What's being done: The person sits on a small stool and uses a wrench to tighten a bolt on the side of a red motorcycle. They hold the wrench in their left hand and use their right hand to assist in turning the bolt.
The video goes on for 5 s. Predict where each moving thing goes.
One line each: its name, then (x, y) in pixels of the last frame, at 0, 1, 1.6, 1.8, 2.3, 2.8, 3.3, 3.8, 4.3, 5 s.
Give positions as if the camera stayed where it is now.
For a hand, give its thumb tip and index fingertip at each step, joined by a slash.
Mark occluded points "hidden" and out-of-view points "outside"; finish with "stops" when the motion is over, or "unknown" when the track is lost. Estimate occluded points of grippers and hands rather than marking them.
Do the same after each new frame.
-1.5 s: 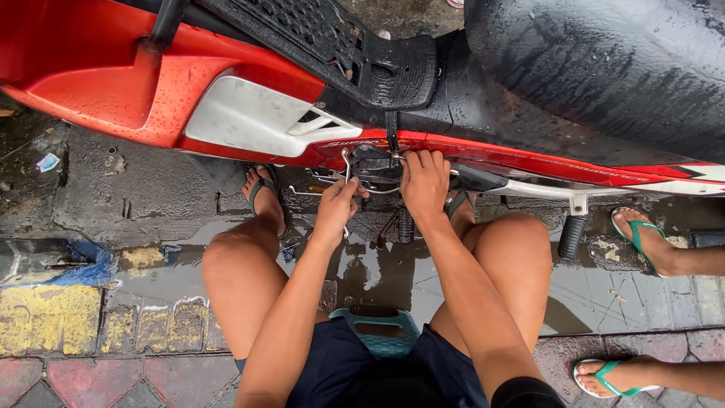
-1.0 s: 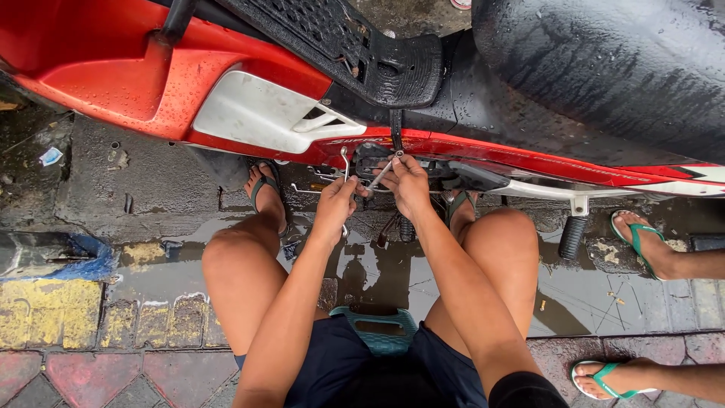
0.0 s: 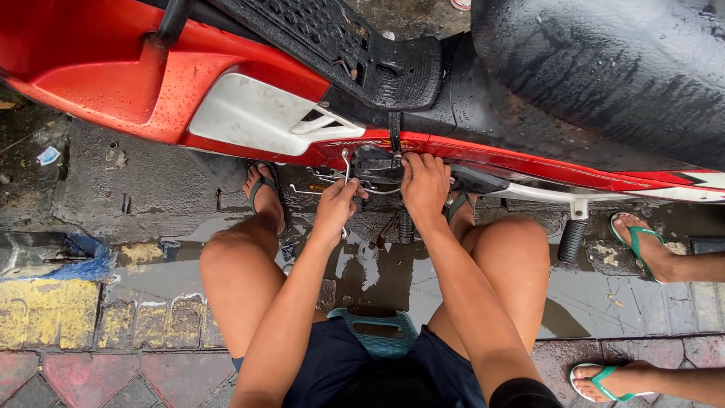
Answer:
small silver wrench: (417, 164) (413, 169) (401, 174) (390, 181) (416, 168) (409, 169) (409, 172) (418, 166) stops
right hand: (403, 161)/(406, 159) (405, 165)/(409, 163) (399, 163)/(396, 160) (399, 164)/(389, 163) (403, 163)/(407, 162) (403, 161)/(404, 160) (396, 168)/(399, 168) (403, 162)/(409, 162) (403, 160)/(408, 159) (418, 164)/(415, 161)

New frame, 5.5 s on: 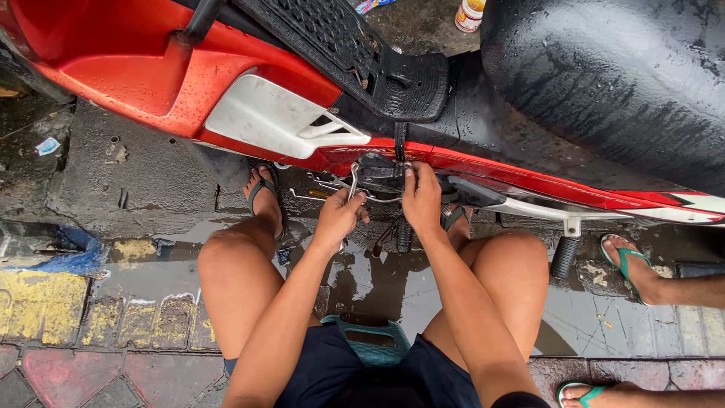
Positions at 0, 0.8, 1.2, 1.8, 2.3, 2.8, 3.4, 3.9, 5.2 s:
silver offset ring wrench: (352, 190) (373, 192) (363, 188) (357, 186) (348, 188) (342, 190) (352, 188) stops
small silver wrench: (413, 178) (399, 201) (396, 194) (422, 176) (403, 182) (408, 180) (418, 176) (422, 174) (422, 180)
left hand: (362, 195)/(365, 199) (382, 195)/(385, 193) (373, 190)/(376, 189) (366, 189)/(372, 190) (355, 188)/(363, 196) (350, 191)/(358, 198) (358, 189)/(367, 197) stops
right hand: (414, 170)/(410, 165) (398, 198)/(392, 194) (405, 195)/(405, 194) (427, 180)/(432, 182) (405, 190)/(394, 193) (409, 185)/(410, 190) (418, 179)/(425, 182) (418, 174)/(427, 175) (419, 181)/(417, 176)

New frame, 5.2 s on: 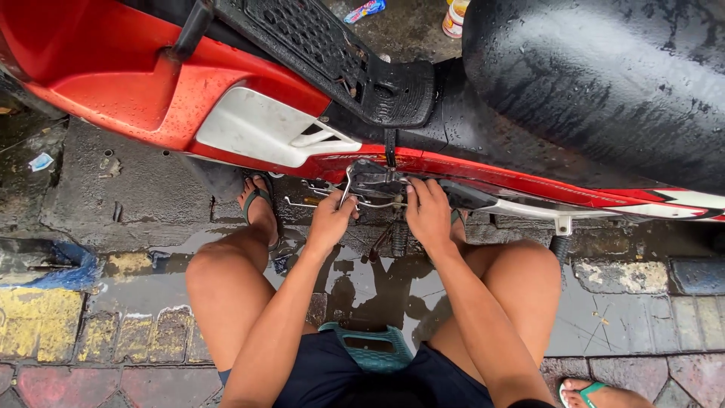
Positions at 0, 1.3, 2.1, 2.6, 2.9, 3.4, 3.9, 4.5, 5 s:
silver offset ring wrench: (344, 194) (372, 186) (366, 176) (361, 175) (360, 177) (305, 210) (321, 207) (369, 181) (368, 177)
small silver wrench: (415, 185) (411, 185) (406, 175) (403, 183) (390, 181) (369, 186) (402, 197) (424, 189) (424, 184)
left hand: (353, 199)/(359, 204) (386, 182)/(389, 177) (386, 172)/(385, 172) (389, 171)/(386, 170) (384, 178)/(385, 171) (326, 208)/(332, 203) (341, 207)/(349, 206) (389, 176)/(396, 174) (389, 172)/(395, 171)
right hand: (412, 186)/(410, 181) (409, 185)/(407, 181) (401, 176)/(405, 174) (395, 179)/(405, 186) (387, 180)/(380, 188) (389, 178)/(368, 183) (400, 196)/(398, 196) (429, 189)/(430, 187) (428, 187)/(428, 186)

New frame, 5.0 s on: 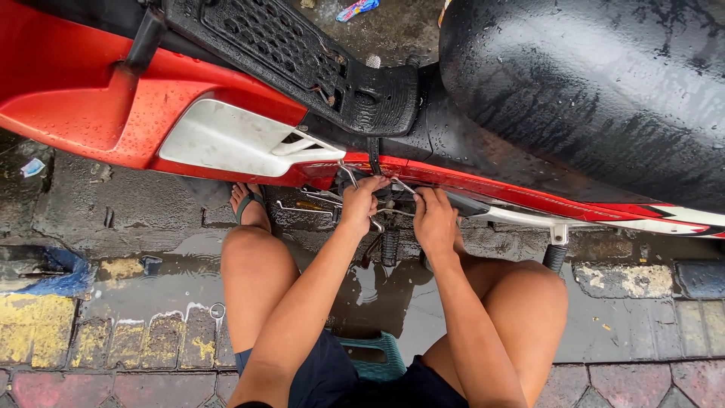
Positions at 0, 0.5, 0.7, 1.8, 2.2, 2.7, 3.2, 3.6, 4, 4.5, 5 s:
silver offset ring wrench: (355, 185) (352, 183) (351, 182) (352, 182) (352, 182) (327, 186) (291, 204) (289, 203) (320, 199) (330, 195) (315, 198)
small silver wrench: (412, 193) (408, 192) (408, 189) (401, 187) (402, 187) (385, 191) (360, 186) (365, 201) (398, 210) (400, 189) (386, 192)
left hand: (377, 180)/(384, 178) (374, 181)/(381, 179) (371, 184)/(382, 180) (372, 183)/(382, 180) (371, 184)/(381, 181) (345, 190)/(355, 181) (310, 206)/(320, 197) (308, 205)/(319, 199) (336, 203)/(349, 197) (345, 199)/(358, 192) (330, 204)/(341, 196)
right hand: (417, 196)/(417, 194) (412, 195)/(413, 193) (413, 191)/(412, 189) (405, 188)/(406, 188) (406, 188)/(409, 190) (387, 194)/(383, 199) (361, 188)/(346, 187) (369, 207)/(355, 212) (402, 213)/(403, 216) (402, 194)/(407, 195) (387, 196)/(382, 202)

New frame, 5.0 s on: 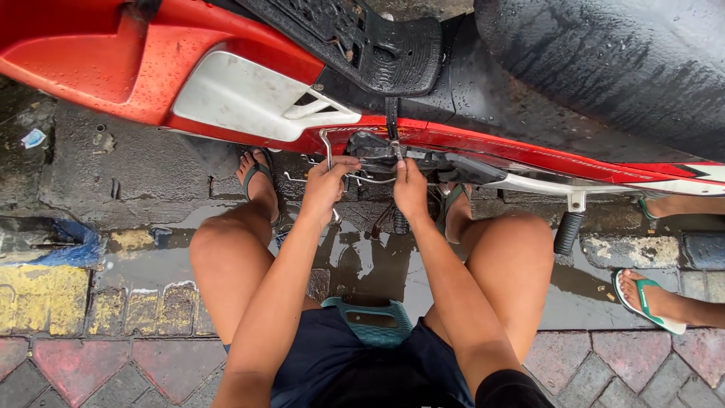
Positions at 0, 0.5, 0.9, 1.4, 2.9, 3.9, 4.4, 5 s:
silver offset ring wrench: (330, 163) (322, 171) (350, 161) (369, 154) (362, 159) (366, 156) (363, 154) (349, 159)
small silver wrench: (400, 160) (376, 175) (420, 159) (420, 153) (412, 159) (424, 154) stops
left hand: (346, 170)/(357, 162) (338, 176)/(350, 169) (364, 160)/(375, 157) (384, 150)/(389, 143) (379, 158)/(387, 148) (396, 144)/(393, 144) (393, 146)/(390, 146) (373, 158)/(377, 149)
right hand: (401, 164)/(395, 171) (381, 177)/(373, 180) (423, 163)/(425, 161) (421, 154)/(427, 154) (414, 164)/(417, 162) (440, 159)/(445, 156) (434, 160)/(443, 159) (432, 159)/(437, 159)

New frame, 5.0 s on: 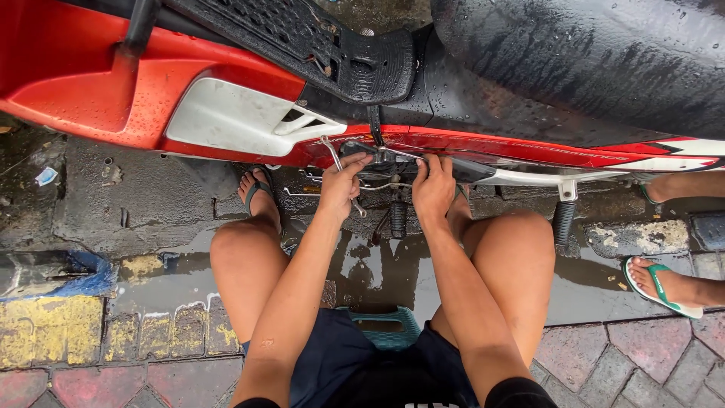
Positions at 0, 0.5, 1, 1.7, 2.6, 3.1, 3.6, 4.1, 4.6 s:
silver offset ring wrench: (339, 167) (310, 184) (306, 192) (310, 188) (337, 176) (360, 162) stops
left hand: (361, 164)/(365, 155) (332, 182)/(338, 172) (327, 190)/(333, 181) (331, 187)/(337, 179) (357, 175)/(363, 169) (387, 156)/(384, 157) (382, 158)/(382, 155) (380, 156)/(380, 157) (379, 150)/(380, 154)
right hand: (420, 160)/(425, 159) (421, 160)/(424, 157) (419, 159)/(418, 157) (397, 165)/(401, 165) (413, 168)/(409, 164) (417, 166)/(415, 165) (424, 162)/(426, 154) (428, 160)/(427, 153) (429, 154)/(428, 147)

